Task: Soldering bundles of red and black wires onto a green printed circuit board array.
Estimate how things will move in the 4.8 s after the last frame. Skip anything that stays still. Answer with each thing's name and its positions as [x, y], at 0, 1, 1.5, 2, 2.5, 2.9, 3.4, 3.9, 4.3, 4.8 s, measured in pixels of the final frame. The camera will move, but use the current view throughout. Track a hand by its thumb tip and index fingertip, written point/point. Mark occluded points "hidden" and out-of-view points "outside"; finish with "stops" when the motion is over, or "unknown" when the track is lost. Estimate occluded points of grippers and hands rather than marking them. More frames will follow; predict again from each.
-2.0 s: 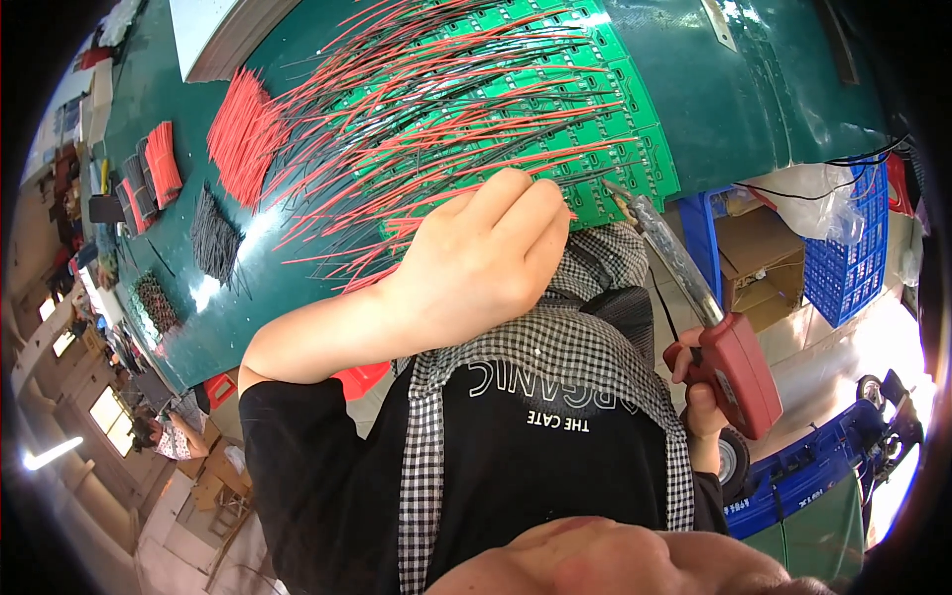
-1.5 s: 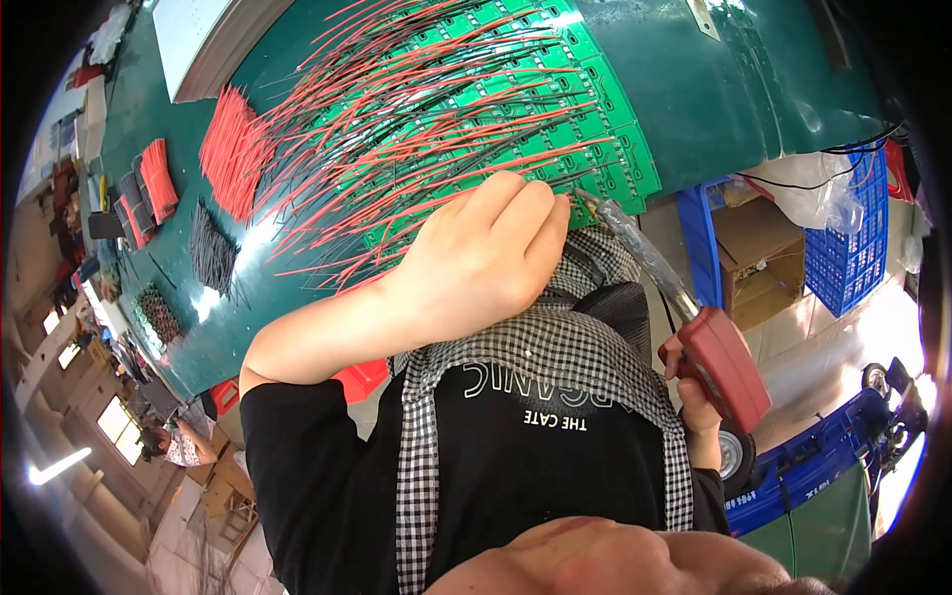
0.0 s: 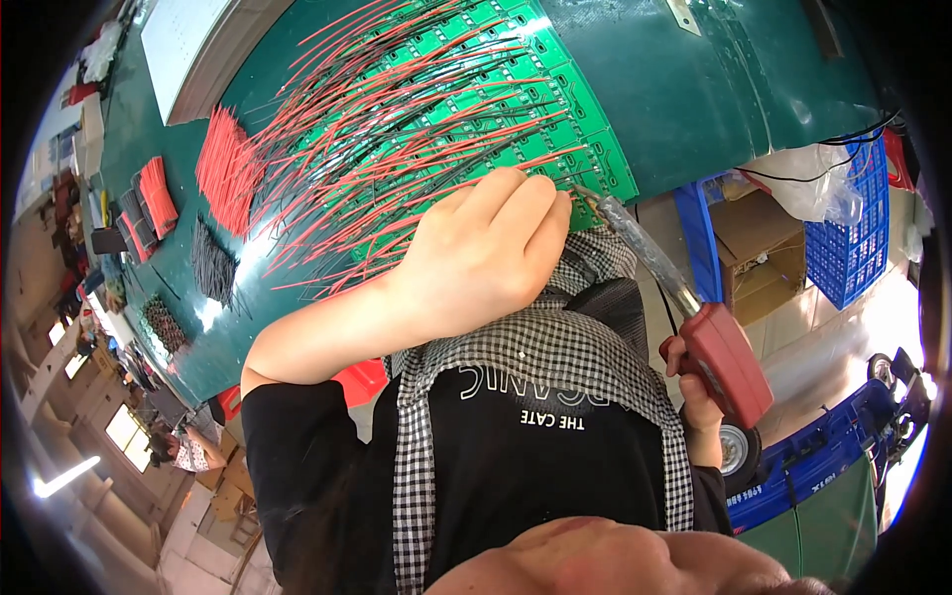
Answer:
red soldering gun: [708, 327] [726, 328] [719, 326] [718, 328] [716, 321] [735, 328] [726, 345] [729, 344] [754, 322] [753, 321]
left hand: [530, 231]/[555, 196] [541, 217]/[569, 192] [555, 205]/[580, 183] [555, 210]/[577, 187] [546, 211]/[571, 182] [331, 202]/[322, 193] [231, 262]/[213, 254] [202, 258]/[198, 249] [210, 247]/[206, 240] [205, 250]/[207, 241]
right hand: [667, 378]/[702, 312] [691, 384]/[699, 311] [673, 375]/[708, 307] [672, 379]/[712, 309] [672, 378]/[709, 303] [701, 383]/[716, 322] [679, 391]/[703, 331] [682, 398]/[724, 322] [714, 377]/[732, 321] [713, 373]/[733, 316]

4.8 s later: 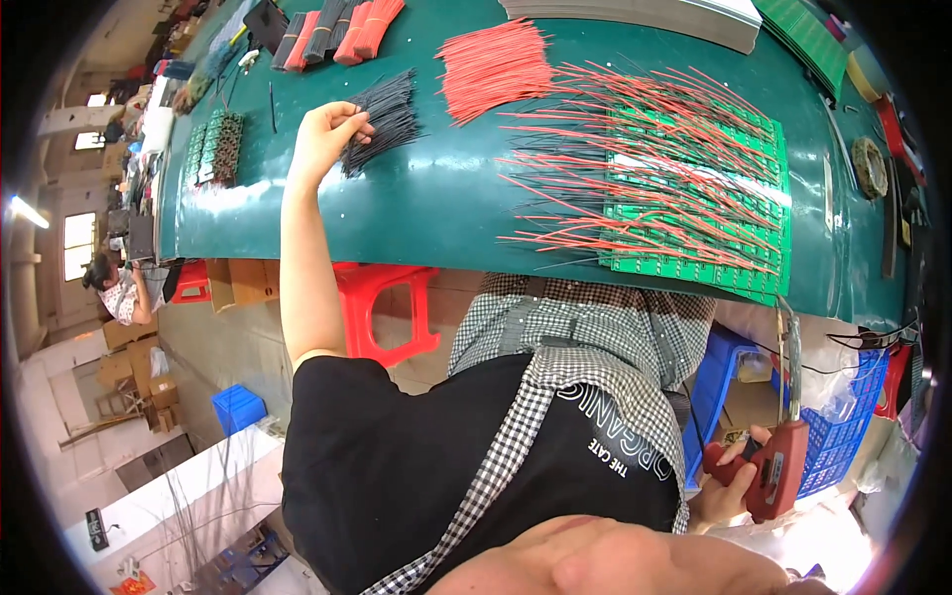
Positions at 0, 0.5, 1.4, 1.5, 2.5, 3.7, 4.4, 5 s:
small bunch of black wires: [361, 137] [338, 145] [365, 126] [355, 118] hidden hidden [404, 157] [372, 152]
left hand: [365, 116]/[370, 112] [332, 123]/[335, 116] [363, 110]/[366, 103] [354, 106]/[357, 99] [380, 136]/[371, 125] [382, 155]/[379, 152] [388, 162]/[386, 155] [382, 146]/[387, 142]

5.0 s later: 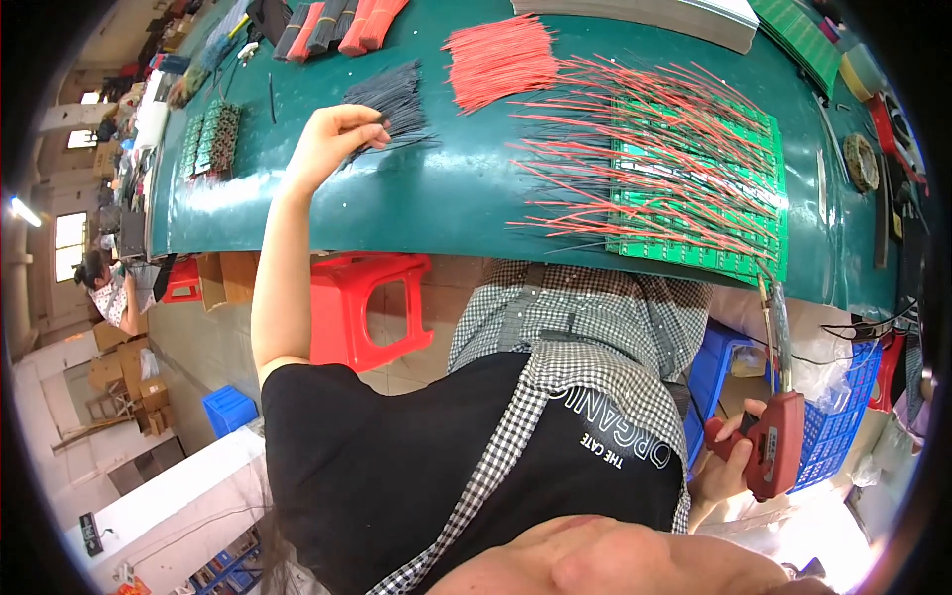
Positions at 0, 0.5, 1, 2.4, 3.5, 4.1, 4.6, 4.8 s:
red soldering gun: [781, 409] [689, 309] [741, 367] [713, 423] [729, 426] [727, 424] [722, 416] [721, 415]
small bunch of black wires: [372, 140] [629, 335] [623, 222] hidden hidden hidden hidden hidden
left hand: [382, 134]/[387, 130] [648, 337]/[647, 341] [627, 230]/[645, 214] [647, 274]/[669, 256] [639, 275]/[668, 258] [651, 275]/[682, 262] stops
right hand: [746, 439]/[765, 403] [696, 338]/[726, 305] [703, 381]/[742, 356] [670, 450]/[705, 413] [688, 453]/[724, 413] [686, 451]/[721, 411] stops

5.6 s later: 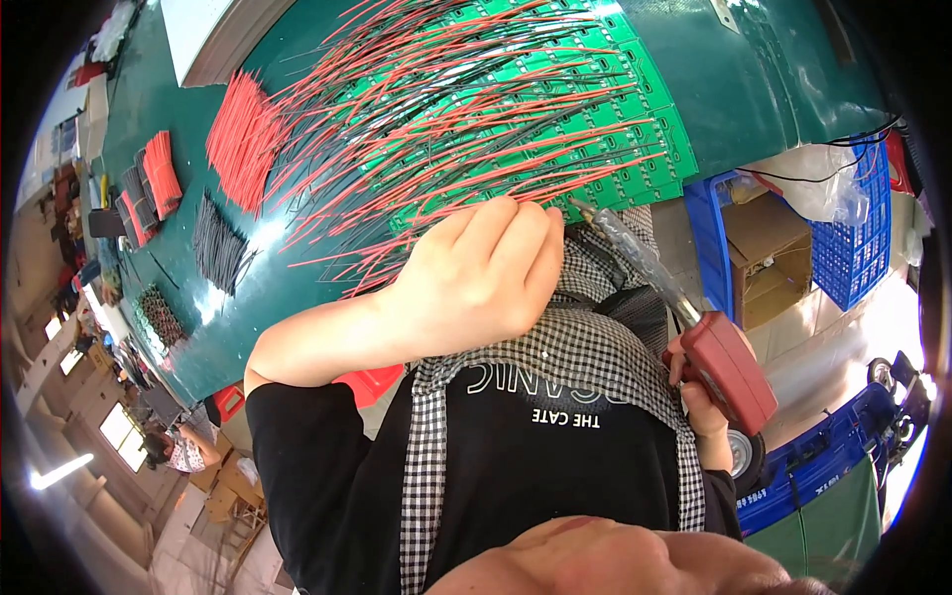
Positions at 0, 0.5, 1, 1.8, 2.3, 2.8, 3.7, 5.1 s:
red soldering gun: [711, 335] [697, 336] [734, 332] [707, 332] [741, 329] [721, 327] [748, 324] [742, 324]
left hand: [515, 247]/[545, 213] [514, 247]/[544, 209] [520, 255]/[555, 215] [532, 240]/[563, 200] [541, 243]/[577, 202] [554, 225]/[586, 188] [559, 223]/[579, 195] [581, 212]/[598, 183]
right hand: [672, 390]/[696, 322] [655, 392]/[698, 316] [692, 382]/[703, 326] [669, 387]/[703, 315] [706, 383]/[710, 318] [682, 377]/[709, 313] [716, 377]/[716, 309] [700, 379]/[721, 311]

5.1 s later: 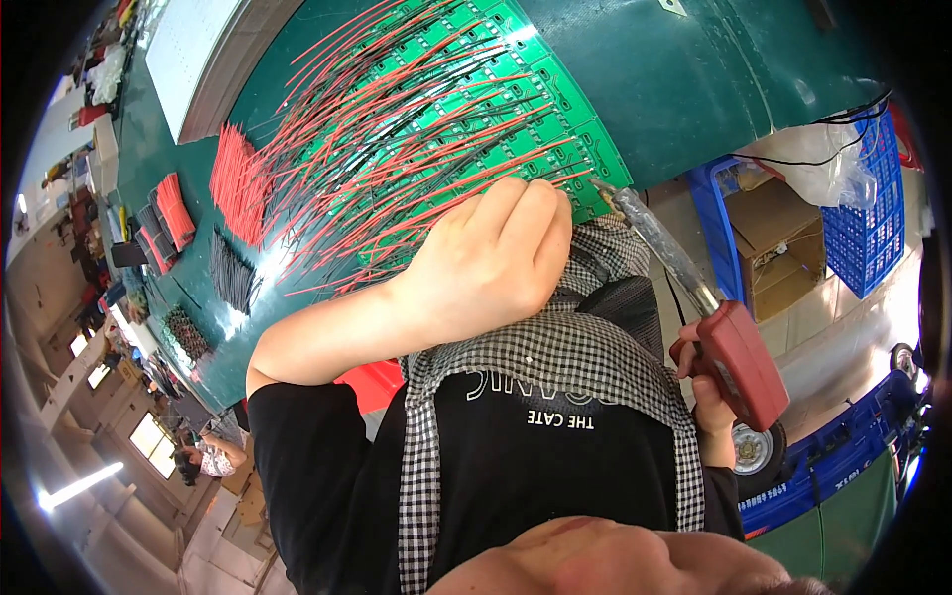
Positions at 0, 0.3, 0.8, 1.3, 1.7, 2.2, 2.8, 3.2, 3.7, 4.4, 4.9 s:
red soldering gun: [724, 326] [739, 322] [720, 321] [730, 325] [755, 314] [778, 306] [800, 313] [813, 299] [794, 237] [803, 203] [784, 239]
green circuit board panel with soldered wires: [464, 131] [464, 131] [464, 131] [464, 131] [464, 131] [464, 131] [441, 111] [266, 99] [203, 332] [226, 322] [228, 334]
left hand: [532, 229]/[543, 201] [548, 234]/[575, 197] [556, 213]/[579, 182] [552, 219]/[570, 183] [554, 220]/[578, 181] [459, 147]/[405, 31] [373, 47]/[361, 4] [173, 131]/[164, 85] [199, 373]/[194, 370] [247, 289]/[221, 292] [234, 196]/[219, 187]
right hand: [677, 383]/[705, 312] [703, 380]/[710, 306] [673, 355]/[697, 320] [675, 369]/[711, 312] [719, 374]/[729, 295] [748, 358]/[767, 297] [765, 355]/[787, 307] [778, 337]/[798, 297] [762, 286]/[770, 236] [766, 267]/[794, 226] [756, 290]/[761, 246]

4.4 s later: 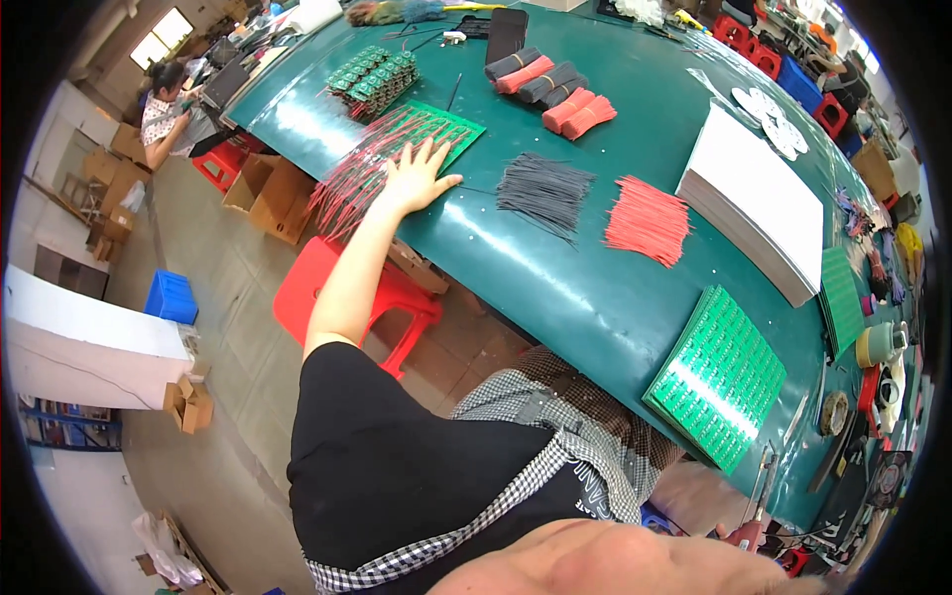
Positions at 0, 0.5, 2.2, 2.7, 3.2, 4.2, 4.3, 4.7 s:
red soldering gun: [748, 531] [727, 542] [750, 519] [744, 485] [750, 487] [766, 348] [775, 369] [765, 414]
small bunch of red wires: hidden hidden [661, 182] [679, 278] [679, 273] [682, 329] [696, 283] [660, 211]
left hand: [457, 172]/[442, 136] [616, 196]/[623, 180] [668, 185]/[672, 187] [703, 280]/[698, 282] [689, 264]/[695, 264] [703, 321]/[701, 331] [689, 283]/[694, 285] [656, 219]/[653, 216]
right hand: [713, 547]/[730, 542] [699, 555]/[709, 541] [731, 535]/[741, 513] [737, 507]/[740, 470] [738, 512]/[741, 482] [752, 385]/[785, 342] [757, 399]/[791, 363] [737, 428]/[749, 415]

